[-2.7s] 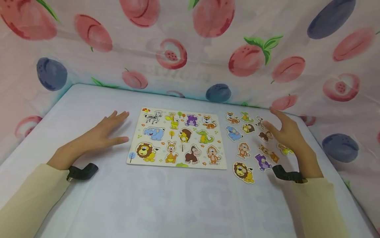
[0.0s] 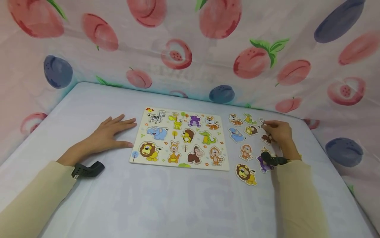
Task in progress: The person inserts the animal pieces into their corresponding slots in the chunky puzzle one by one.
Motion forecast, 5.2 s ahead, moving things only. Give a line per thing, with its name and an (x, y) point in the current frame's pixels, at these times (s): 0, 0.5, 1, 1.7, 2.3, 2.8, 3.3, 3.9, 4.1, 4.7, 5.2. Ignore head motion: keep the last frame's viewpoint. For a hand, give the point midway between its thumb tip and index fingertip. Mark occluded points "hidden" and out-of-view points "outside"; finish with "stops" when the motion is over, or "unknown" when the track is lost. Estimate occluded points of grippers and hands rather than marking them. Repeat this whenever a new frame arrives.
zebra puzzle piece: (263, 124) (263, 124) (264, 126) (253, 115) (239, 111) (226, 108) (216, 108) (201, 109) (193, 109) (179, 112) (167, 115)
right hand: (265, 125) (265, 125) (267, 125) (257, 112) (242, 109) (230, 108) (218, 107) (203, 108) (195, 108) (181, 112) (169, 114)

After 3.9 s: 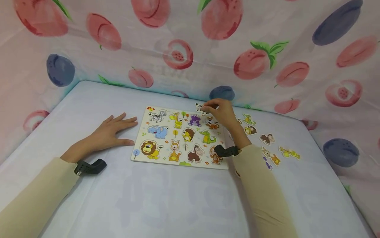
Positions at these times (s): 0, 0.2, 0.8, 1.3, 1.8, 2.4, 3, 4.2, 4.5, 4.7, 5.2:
zebra puzzle piece: (201, 108) (193, 108) (180, 112) (168, 115) (160, 115) (157, 117) stops
right hand: (203, 108) (196, 108) (181, 111) (170, 113) (163, 113) (159, 115) stops

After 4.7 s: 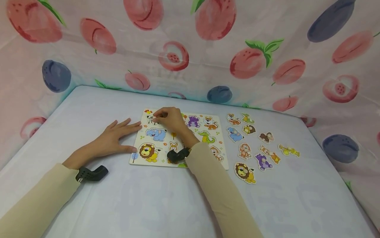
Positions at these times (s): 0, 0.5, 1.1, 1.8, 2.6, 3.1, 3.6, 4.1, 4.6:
right hand: (154, 117) (154, 118) (157, 116) (175, 107) (207, 111) (230, 115) (255, 120) (275, 126) (291, 134)

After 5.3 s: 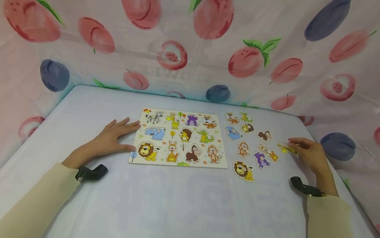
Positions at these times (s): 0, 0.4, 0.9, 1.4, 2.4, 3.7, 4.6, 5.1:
yellow giraffe puzzle piece: (286, 149) (285, 149) (284, 149) (285, 148) (278, 140) (250, 121) (230, 113) (220, 109)
right hand: (289, 141) (287, 144) (285, 145) (286, 144) (279, 137) (252, 119) (231, 111) (222, 108)

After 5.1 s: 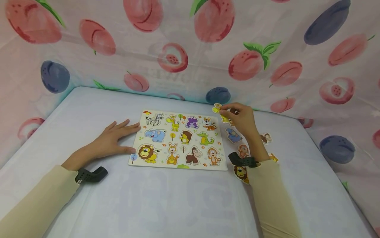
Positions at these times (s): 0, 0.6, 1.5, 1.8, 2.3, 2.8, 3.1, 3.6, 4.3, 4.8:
yellow giraffe puzzle piece: (221, 112) (206, 111) (188, 113) (183, 113) (177, 115) (173, 120) stops
right hand: (222, 110) (208, 109) (188, 110) (183, 111) (178, 111) (174, 117) (174, 117) (174, 119) stops

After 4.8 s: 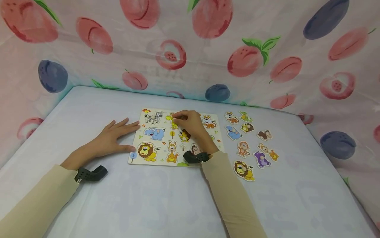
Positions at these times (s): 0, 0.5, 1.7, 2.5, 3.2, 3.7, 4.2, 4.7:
right hand: (174, 119) (174, 119) (172, 122) (181, 114) (206, 109) (231, 117) (249, 129) (259, 143)

